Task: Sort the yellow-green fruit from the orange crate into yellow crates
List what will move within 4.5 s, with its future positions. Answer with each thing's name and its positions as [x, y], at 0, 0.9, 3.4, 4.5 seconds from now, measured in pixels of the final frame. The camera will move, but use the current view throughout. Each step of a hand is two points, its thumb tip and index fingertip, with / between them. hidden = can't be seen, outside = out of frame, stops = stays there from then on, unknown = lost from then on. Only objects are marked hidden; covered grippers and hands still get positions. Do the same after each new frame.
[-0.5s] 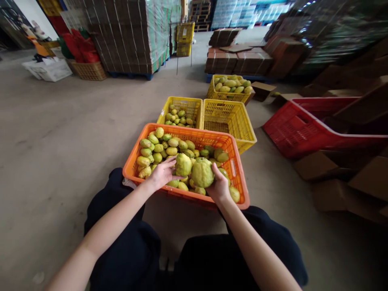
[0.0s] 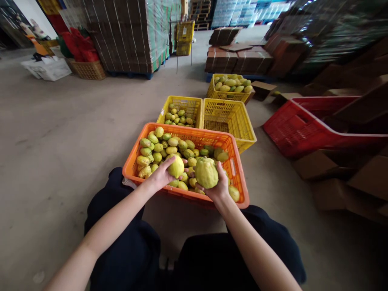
small yellow-green fruit: [176, 167] [172, 175] hidden hidden
large bumpy green fruit: [206, 173] [196, 185] [213, 128] [213, 128]
left hand: [176, 155]/[182, 157] [171, 157]/[180, 166] [156, 168]/[150, 167] [151, 169]/[149, 169]
right hand: [214, 159]/[202, 162] [197, 165]/[188, 174] [209, 141]/[209, 138] [213, 136]/[212, 136]

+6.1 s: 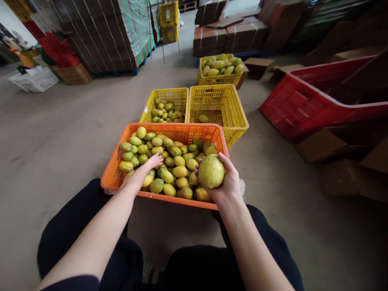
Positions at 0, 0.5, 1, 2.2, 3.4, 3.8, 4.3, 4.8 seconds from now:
oblong yellow-green fruit: [212, 171] [199, 169] [171, 178] hidden [168, 175] [172, 175] [173, 175] [168, 176]
ridged yellow fruit: hidden [153, 157] [149, 177] [150, 176] [148, 176] [148, 173] [142, 172] [142, 174]
right hand: [217, 152]/[210, 156] [208, 150]/[198, 155] [176, 163]/[169, 168] unknown

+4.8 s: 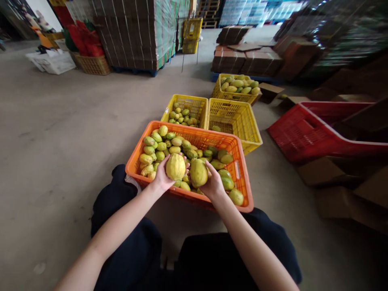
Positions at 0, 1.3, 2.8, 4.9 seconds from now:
oblong yellow-green fruit: [198, 173] hidden [173, 161] [172, 168]
ridged yellow fruit: [175, 167] [180, 180] [207, 169] hidden
right hand: [203, 161]/[195, 162] [175, 189]/[181, 168] [214, 158]/[201, 155] [207, 171]/[203, 172]

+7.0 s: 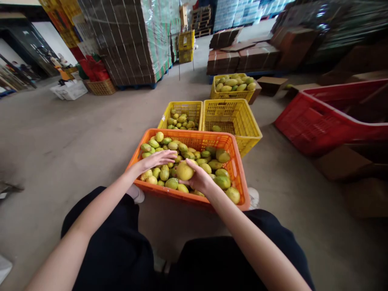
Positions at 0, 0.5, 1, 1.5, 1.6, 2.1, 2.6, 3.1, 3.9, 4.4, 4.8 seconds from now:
smooth yellow fruit: [185, 171] [207, 169] [208, 169] [206, 167] [204, 165] [194, 171] [188, 164] [187, 165] [183, 161] [185, 170] [187, 171]
bumpy pale yellow fruit: hidden hidden hidden [147, 169] [151, 164] [159, 162] [173, 161] [170, 160] [169, 160] [169, 165] [171, 167]
left hand: [170, 152]/[176, 154] [152, 175]/[150, 175] [145, 181]/[146, 178] [148, 175]/[147, 169] [150, 169]/[150, 161] [157, 150]/[165, 150] [168, 148]/[174, 151] [162, 146]/[176, 147] [164, 152]/[167, 152] [164, 151]/[170, 152] [168, 154]/[171, 157]
right hand: [184, 160]/[180, 161] [205, 159]/[208, 160] [205, 160]/[209, 160] [203, 158]/[206, 158] [201, 158]/[203, 158] [197, 158]/[191, 163] [194, 150]/[186, 155] [193, 151]/[185, 153] [186, 154]/[181, 155] [186, 155]/[184, 158] [190, 155]/[187, 160]

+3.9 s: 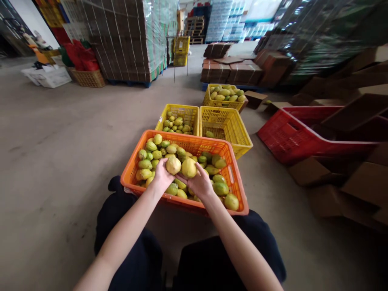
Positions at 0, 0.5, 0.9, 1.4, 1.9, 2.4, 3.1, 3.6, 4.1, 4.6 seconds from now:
smooth yellow fruit: [189, 168] [193, 179] [197, 180] [194, 179] [194, 169] [192, 175] [194, 174] [197, 168] [199, 168] [196, 171]
bumpy pale yellow fruit: [173, 166] [174, 172] [180, 175] [177, 172] [176, 165] [173, 173] [173, 170] [178, 164] [179, 163] [176, 165]
left hand: [168, 158]/[171, 157] [169, 157]/[176, 159] [177, 162]/[180, 165] [177, 159]/[183, 159] [172, 160]/[176, 158] [171, 162]/[175, 165] [168, 162]/[174, 163] [185, 167]/[175, 156] [180, 164]/[177, 153] [171, 157]/[176, 150]
right hand: [194, 162]/[187, 162] [194, 163]/[192, 165] [200, 164]/[196, 168] [199, 165]/[194, 169] [199, 165]/[196, 163] [193, 165]/[192, 166] [196, 166]/[196, 166] [188, 178]/[202, 162] [200, 171]/[202, 159] [198, 167]/[197, 163]

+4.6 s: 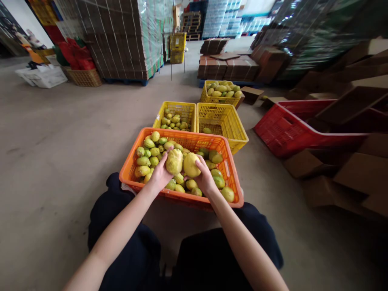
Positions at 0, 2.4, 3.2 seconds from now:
bumpy pale yellow fruit: [174, 161] [182, 160] [212, 120]
left hand: [168, 153]/[172, 145] [180, 151]/[181, 151] [154, 183]/[152, 178]
right hand: [194, 161]/[193, 157] [197, 187]/[196, 177] [198, 182]/[197, 175]

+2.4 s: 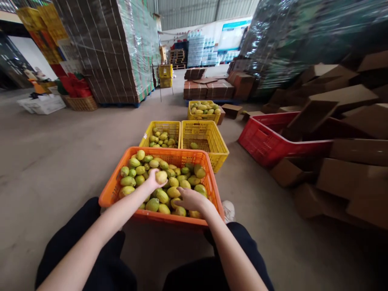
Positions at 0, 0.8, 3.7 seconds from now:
bumpy pale yellow fruit: [161, 176] [178, 138] [178, 138]
left hand: [160, 167]/[162, 167] [133, 203]/[130, 198] unknown
right hand: [174, 204]/[176, 193] [179, 198]/[179, 192] [187, 171]/[187, 173]

